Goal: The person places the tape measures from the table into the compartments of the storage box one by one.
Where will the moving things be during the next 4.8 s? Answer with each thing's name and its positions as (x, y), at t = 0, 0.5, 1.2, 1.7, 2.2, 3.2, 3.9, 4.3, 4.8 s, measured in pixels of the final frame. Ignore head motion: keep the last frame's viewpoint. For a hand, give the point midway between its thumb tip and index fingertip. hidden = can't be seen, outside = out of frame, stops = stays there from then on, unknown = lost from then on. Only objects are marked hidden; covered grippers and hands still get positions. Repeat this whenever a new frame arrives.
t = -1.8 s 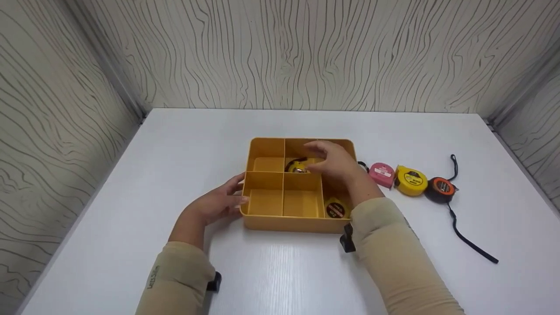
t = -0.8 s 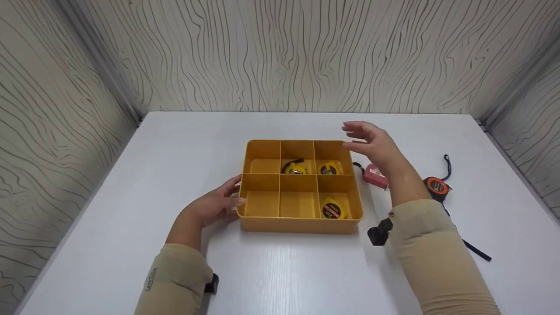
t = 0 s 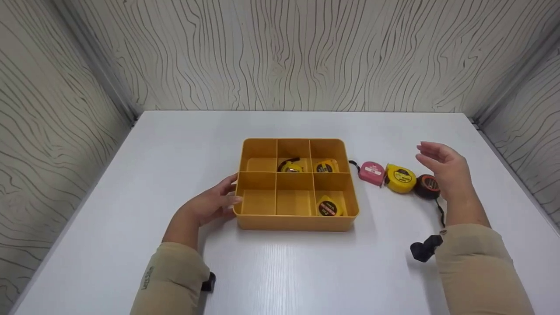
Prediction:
black and orange tape measure: (427, 186) (427, 186) (428, 186) (428, 186) (430, 177) (415, 158) (378, 141) (356, 136) (327, 136)
right hand: (426, 155) (439, 175) (433, 189) (432, 193) (435, 183) (420, 163) (384, 148) (363, 144) (333, 144)

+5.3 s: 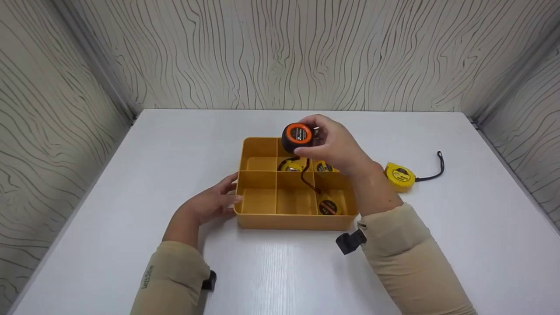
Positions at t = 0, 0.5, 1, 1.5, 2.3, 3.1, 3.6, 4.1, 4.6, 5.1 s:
black and orange tape measure: (297, 137) (281, 141) (287, 153) (279, 150) (271, 148) (293, 164) (294, 178) (293, 184) (290, 193) (289, 201)
right hand: (303, 147) (287, 151) (292, 161) (285, 159) (276, 156) (299, 172) (299, 187) (298, 192) (295, 202) (295, 210)

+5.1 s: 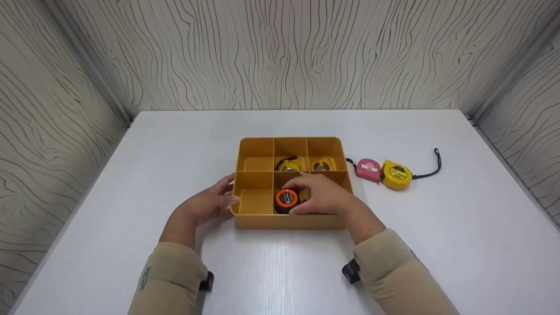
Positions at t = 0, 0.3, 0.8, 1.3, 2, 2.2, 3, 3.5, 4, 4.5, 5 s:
large yellow tape measure: (396, 176) (396, 176) (396, 176) (396, 176) (396, 176) (396, 176) (397, 174) (396, 175) (397, 173) (395, 164) (385, 154)
right hand: (293, 210) (295, 210) (298, 196) (312, 184) (383, 156) (400, 159) (404, 182) (401, 184) (402, 182) (401, 174) (391, 164)

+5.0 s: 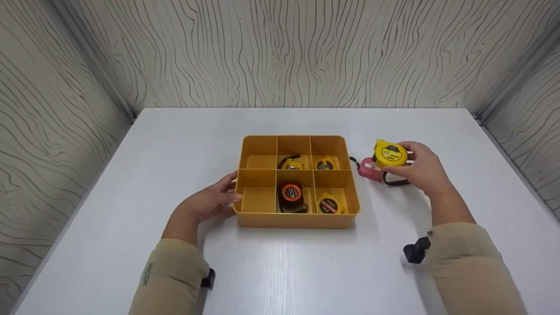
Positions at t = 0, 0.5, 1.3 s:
large yellow tape measure: (390, 154) (374, 143) hidden
right hand: (396, 163) (380, 153) unknown

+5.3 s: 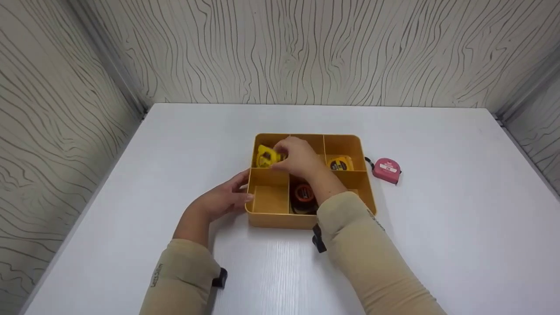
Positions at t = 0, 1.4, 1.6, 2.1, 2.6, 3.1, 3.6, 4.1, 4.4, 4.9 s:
pink tape measure: (387, 171) (387, 171) (387, 171) (387, 171) (387, 171) (389, 170) (389, 169) (388, 170) (397, 162) (408, 154)
right hand: (278, 167) (324, 136) (345, 133) (386, 141) (401, 164) (399, 170) (395, 175) (394, 178) (402, 170) (414, 160)

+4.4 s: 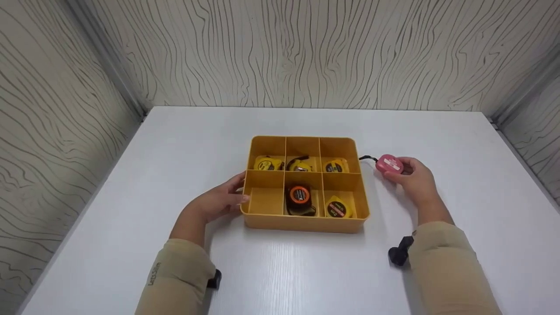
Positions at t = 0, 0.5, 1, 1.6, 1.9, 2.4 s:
pink tape measure: (389, 164) (400, 156) (402, 149) (389, 136) (371, 136) hidden
right hand: (397, 173) (408, 163) (410, 155) (395, 144) (376, 144) unknown

